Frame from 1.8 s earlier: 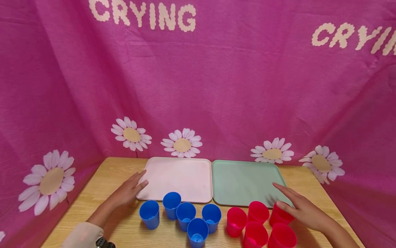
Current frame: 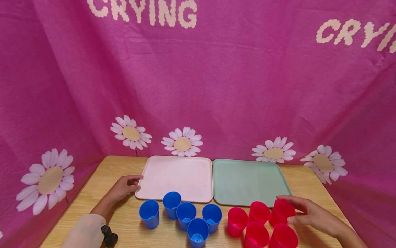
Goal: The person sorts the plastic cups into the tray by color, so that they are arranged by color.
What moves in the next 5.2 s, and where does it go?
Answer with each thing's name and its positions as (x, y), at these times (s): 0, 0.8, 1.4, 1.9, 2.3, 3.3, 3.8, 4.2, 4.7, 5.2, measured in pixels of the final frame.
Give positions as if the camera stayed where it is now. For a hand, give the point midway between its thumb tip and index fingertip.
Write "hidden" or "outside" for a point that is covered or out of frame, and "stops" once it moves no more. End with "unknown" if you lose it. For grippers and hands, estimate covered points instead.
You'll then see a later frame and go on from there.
red plastic cup: (282, 213) (278, 201) (265, 187) (249, 177) (236, 170) (207, 165) (195, 163) (185, 162) (181, 163) (181, 163)
right hand: (282, 204) (277, 191) (265, 178) (250, 170) (237, 163) (208, 157) (196, 154) (187, 154) (182, 155) (182, 154)

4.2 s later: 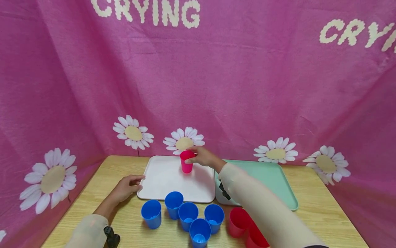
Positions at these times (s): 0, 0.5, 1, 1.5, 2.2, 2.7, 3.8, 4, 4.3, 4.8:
right hand: (189, 154) (184, 155) (184, 154) (192, 152) (211, 153) (223, 158) (252, 178) (256, 181) (260, 188) (262, 200)

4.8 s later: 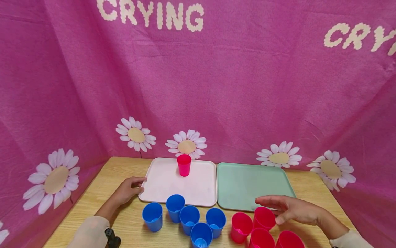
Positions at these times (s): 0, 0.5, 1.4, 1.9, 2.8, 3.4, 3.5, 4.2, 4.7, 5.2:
red plastic cup: (264, 218) (263, 218) (260, 210) (251, 199) (232, 183) (222, 173) (220, 171) (208, 165) stops
right hand: (265, 205) (264, 211) (261, 203) (253, 192) (235, 176) (225, 168) (223, 166) (211, 159) (209, 160) (216, 160)

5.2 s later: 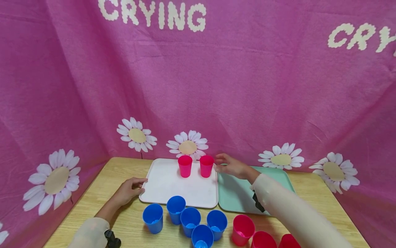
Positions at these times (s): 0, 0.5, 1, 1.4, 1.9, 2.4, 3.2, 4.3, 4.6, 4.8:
red plastic cup: (288, 242) (288, 242) (288, 242) (288, 242) (288, 242) (288, 242) (288, 242) (287, 234) (280, 226) (275, 220)
right hand: (217, 161) (227, 162) (238, 167) (247, 176) (257, 186) (269, 203) (281, 231) (282, 227) unknown

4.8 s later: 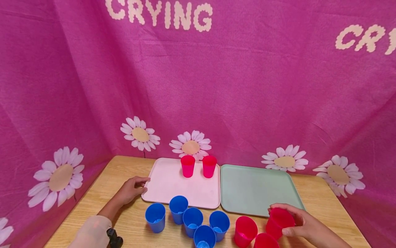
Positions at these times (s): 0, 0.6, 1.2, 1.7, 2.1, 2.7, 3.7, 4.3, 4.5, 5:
red plastic cup: (279, 223) (260, 200) (237, 186) (224, 182) (215, 180) stops
right hand: (274, 211) (258, 189) (236, 177) (223, 173) (214, 172) (211, 173) (220, 174) (230, 184) (234, 188) (248, 197)

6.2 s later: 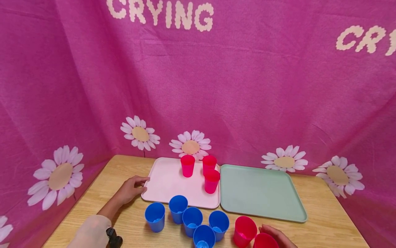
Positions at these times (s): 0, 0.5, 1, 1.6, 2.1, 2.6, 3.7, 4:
red plastic cup: (266, 241) (266, 241) (262, 224) (258, 206) (237, 191) (214, 185) (186, 178) (186, 179)

